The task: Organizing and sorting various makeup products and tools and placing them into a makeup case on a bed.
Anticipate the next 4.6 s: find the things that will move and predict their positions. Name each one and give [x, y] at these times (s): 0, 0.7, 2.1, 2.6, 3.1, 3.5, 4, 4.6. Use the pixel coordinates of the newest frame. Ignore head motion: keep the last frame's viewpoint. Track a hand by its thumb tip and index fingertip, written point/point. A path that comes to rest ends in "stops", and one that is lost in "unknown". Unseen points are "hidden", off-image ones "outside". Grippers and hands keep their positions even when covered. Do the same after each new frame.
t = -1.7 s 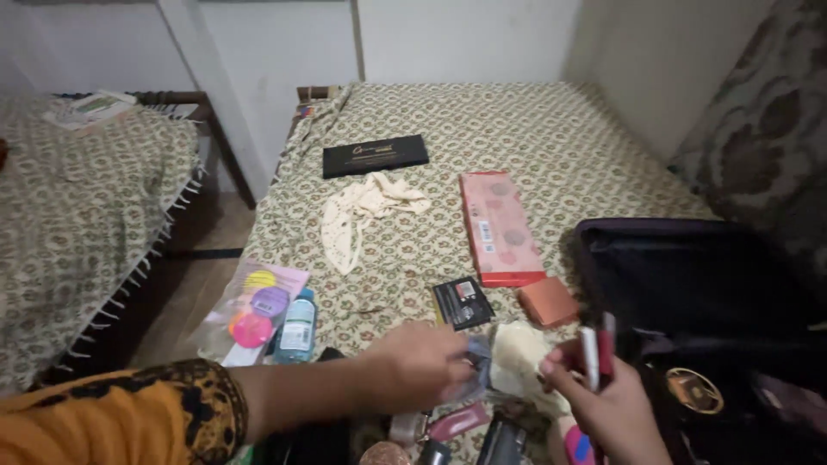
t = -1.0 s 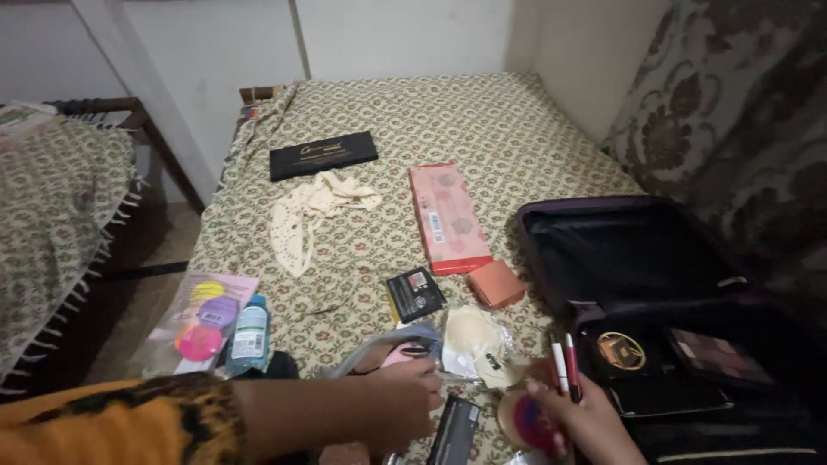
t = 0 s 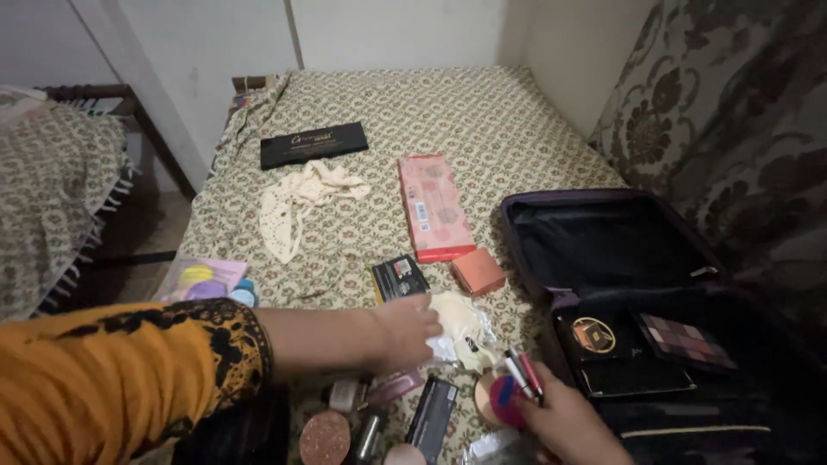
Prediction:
bunch of makeup pencils: [523, 378] [531, 353] [616, 335] [504, 387] [478, 419] [533, 372] [594, 353] outside
white plastic packet of puffs: [461, 327] [479, 268] [385, 265] stops
round pink compact: [508, 400] [508, 400] [508, 400] [508, 400] [508, 400] [488, 399] [446, 382] [436, 386]
left hand: [384, 373]/[404, 358] [449, 324]/[455, 288] [464, 332]/[483, 297] [480, 405]/[487, 357] [465, 427]/[478, 375] [465, 415]/[459, 355] [431, 389]/[432, 371] outside/[466, 463]
right hand: [511, 401]/[521, 362] [510, 375]/[505, 352] [590, 349]/[604, 338] [515, 417]/[520, 372] [500, 440]/[495, 403] [519, 391]/[535, 359] [564, 368]/[578, 335] outside/[571, 456]

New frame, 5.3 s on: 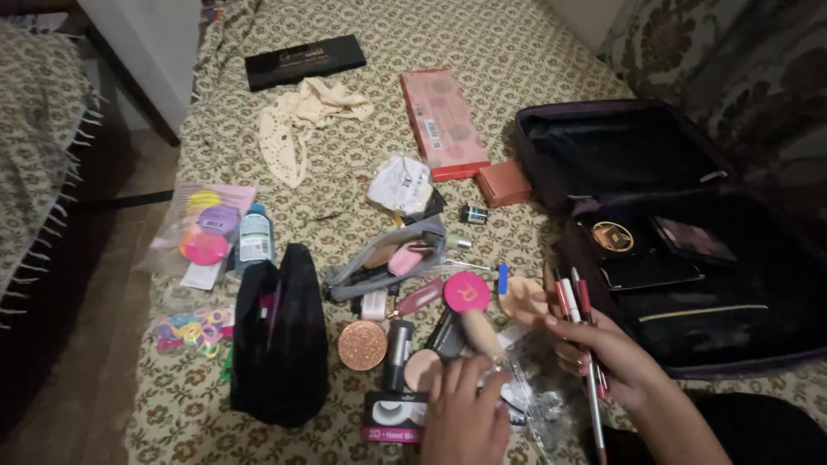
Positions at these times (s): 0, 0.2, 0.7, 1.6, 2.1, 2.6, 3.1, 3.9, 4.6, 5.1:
bunch of makeup pencils: [581, 329] [600, 321] [591, 329] [552, 315] [566, 281] [417, 235] [409, 220] [377, 239] [405, 255] [390, 267]
grey mesh zip pouch: [386, 260] [386, 260] [386, 260] [386, 260] [386, 263] [374, 264] [371, 267] [371, 275] [390, 268] [405, 257]
two-tone oval makeup sponge: [481, 333] [442, 331] stops
black powder puff: hidden hidden hidden [505, 323] [491, 269] [372, 265] [371, 264] [366, 269] hidden hidden
clear plastic bag: [532, 387] [545, 385] [524, 364] [440, 308] [409, 332] stops
left hand: [503, 413]/[506, 373] [569, 453]/[572, 433] [560, 408]/[556, 402] [478, 325]/[478, 315] [405, 312]/[399, 294] [378, 300]/[355, 285] [351, 307]/[341, 287] [342, 298]/[348, 276] [367, 294]/[356, 271] [350, 289]/[322, 267]
right hand: [551, 322]/[545, 310] [569, 312]/[554, 286] [558, 324]/[546, 301] [521, 337]/[530, 314] [522, 292]/[534, 283] [409, 263]/[404, 240] [402, 245]/[418, 236] [385, 273]/[383, 246] [413, 276]/[407, 252] [394, 289]/[396, 272]

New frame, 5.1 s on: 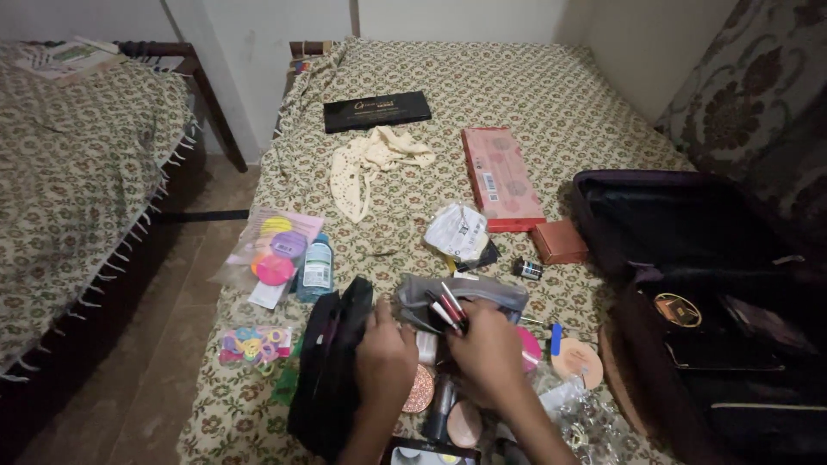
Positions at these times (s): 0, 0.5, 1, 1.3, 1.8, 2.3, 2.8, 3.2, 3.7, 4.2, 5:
bunch of makeup pencils: [450, 310] [463, 310] [476, 410] [499, 411] [561, 332] [564, 299] [595, 351] [604, 343] [637, 326] [581, 352] [634, 324]
grey mesh zip pouch: [463, 301] [472, 299] [476, 305] [476, 312] [473, 316] stops
clear plastic bag: [502, 380] [502, 380] [502, 380] [502, 380] [502, 380] [502, 380] [502, 380] [542, 394] [522, 391] [500, 418] [487, 423]
small peach makeup sponge: [464, 424] [464, 424] [464, 424] [479, 415] [517, 318] [511, 316] [511, 316] [511, 316] hidden hidden hidden
round peach powder puff: [578, 364] [578, 364] [578, 364] [578, 364] [578, 364] [578, 364] [578, 364] [576, 368] [584, 321] [532, 336] [596, 324]
left hand: [407, 325]/[382, 301] [413, 318]/[409, 320] [420, 322]/[417, 325] [420, 332]/[417, 338] [423, 338]/[418, 344] [424, 338]/[418, 342] [492, 377]/[480, 363] [500, 402]/[510, 373] [493, 386]/[487, 360] [481, 395]/[475, 366] [449, 361]/[446, 334]
right hand: [452, 332]/[454, 315] [458, 333]/[470, 317] [476, 440]/[462, 391] [504, 428]/[491, 398] [539, 339]/[541, 320] [544, 308]/[557, 296] [587, 373]/[602, 351] [582, 366]/[589, 347] [596, 335]/[613, 324] [560, 360]/[556, 333] [586, 319]/[622, 327]

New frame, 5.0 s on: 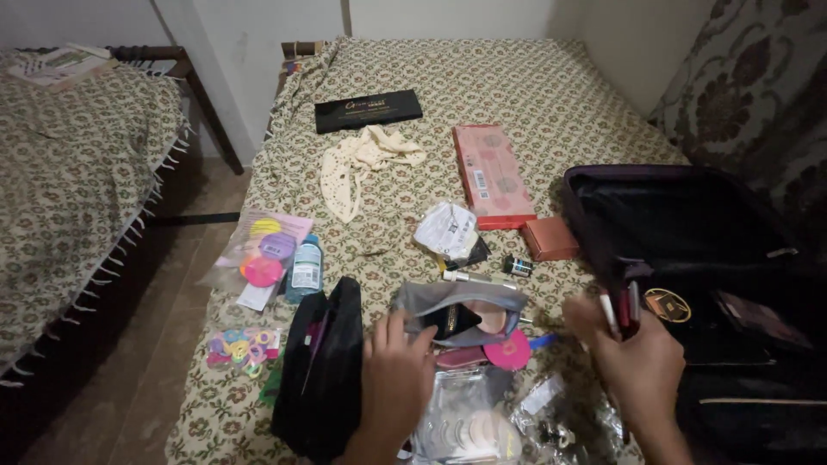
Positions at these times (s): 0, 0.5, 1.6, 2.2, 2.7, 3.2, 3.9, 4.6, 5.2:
bunch of makeup pencils: [620, 315] [531, 343] [590, 321] [503, 347] [631, 301] [521, 346] [460, 367] [484, 357] [609, 314]
grey mesh zip pouch: [459, 314] [458, 282] [440, 284] [435, 280] [493, 327] [493, 341] [510, 329] [522, 322] [493, 332]
round pink compact: [508, 349] [502, 346] [535, 339] [536, 336] hidden hidden hidden hidden hidden
clear plastic bag: [465, 416] [465, 416] [465, 416] [454, 407] [551, 348] [577, 347] stops
round peach powder puff: [580, 316] [575, 342] stops
left hand: [435, 356]/[432, 330] [424, 306]/[422, 291] [415, 309]/[418, 274] [410, 303]/[410, 288] [462, 348]/[473, 322] [460, 406]/[440, 350] [435, 368]/[431, 358] [457, 374]/[448, 335] [440, 366]/[431, 344]
right hand: [572, 311]/[609, 319] [519, 376]/[523, 327] [561, 332]/[577, 316] [491, 386]/[500, 362] [599, 321]/[615, 301] [505, 377]/[502, 350] [455, 386]/[454, 356] [469, 361]/[479, 352] [570, 311]/[572, 317]

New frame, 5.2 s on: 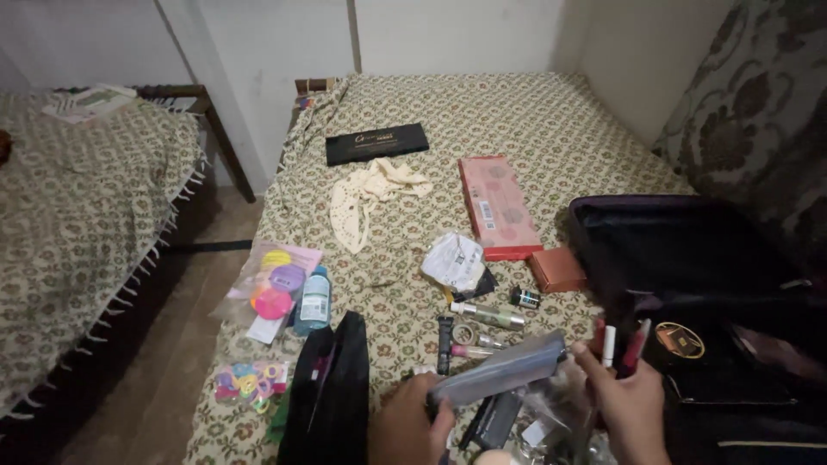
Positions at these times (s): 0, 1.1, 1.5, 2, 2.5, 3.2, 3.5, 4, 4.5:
bunch of makeup pencils: [618, 353] [526, 402] [512, 407] [568, 363] [544, 362] [452, 338] [512, 341] [587, 357] [620, 358]
grey mesh zip pouch: [500, 371] [462, 325] [465, 331] [483, 337] [489, 319] stops
two-tone oval makeup sponge: [496, 459] [496, 459] [502, 453] [514, 356] [491, 351] [402, 327] [460, 327] [537, 334] [568, 328]
packet of colourful puffs: [278, 283] [278, 283] [278, 283] [278, 283] [278, 283] [275, 253] [318, 223] [450, 301] [407, 292]
left hand: [447, 404]/[437, 381] [428, 371]/[409, 378] [439, 382]/[416, 380] [468, 425]/[456, 394] [334, 295]/[332, 292] [274, 278]/[267, 263] [294, 225]/[307, 227] [414, 321]/[422, 310] [383, 305]/[375, 290]
right hand: [578, 349]/[581, 355] [518, 445]/[534, 429] [513, 458]/[506, 414] [527, 364]/[536, 359] [508, 359]/[512, 366] [419, 340]/[426, 344] [476, 343]/[487, 360] [546, 350]/[551, 368] [577, 349]/[579, 357]

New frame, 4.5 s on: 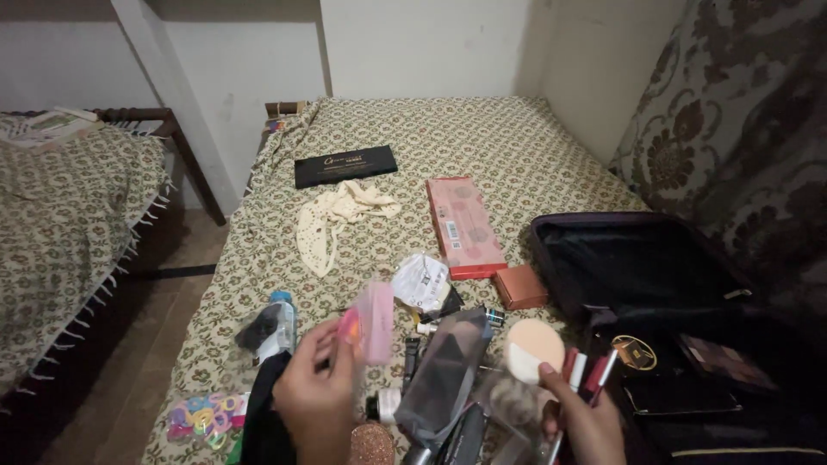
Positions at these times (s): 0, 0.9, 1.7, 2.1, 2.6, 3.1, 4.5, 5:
bunch of makeup pencils: [585, 378] [495, 415] [454, 429] [464, 435] [472, 440] [461, 440] [484, 390] [510, 391]
two-tone oval makeup sponge: [534, 351] [457, 403] [449, 388] [453, 394] [456, 403] [451, 404] [449, 403] [441, 410]
packet of colourful puffs: [368, 324] [398, 365] [398, 366] [396, 378] [399, 385] [402, 380] stops
left hand: [346, 338]/[338, 322] [403, 425]/[407, 413] [422, 411]/[423, 393] [423, 422]/[421, 400] [407, 419]/[410, 399] [416, 413]/[416, 407] [449, 440]/[439, 431] [469, 421]/[431, 376]
right hand: [544, 371]/[547, 379] [491, 430]/[477, 393] [476, 429]/[456, 406] [466, 453]/[466, 408] [484, 447]/[471, 415] [480, 450]/[459, 414] [475, 409]/[491, 388] [478, 418]/[488, 394]

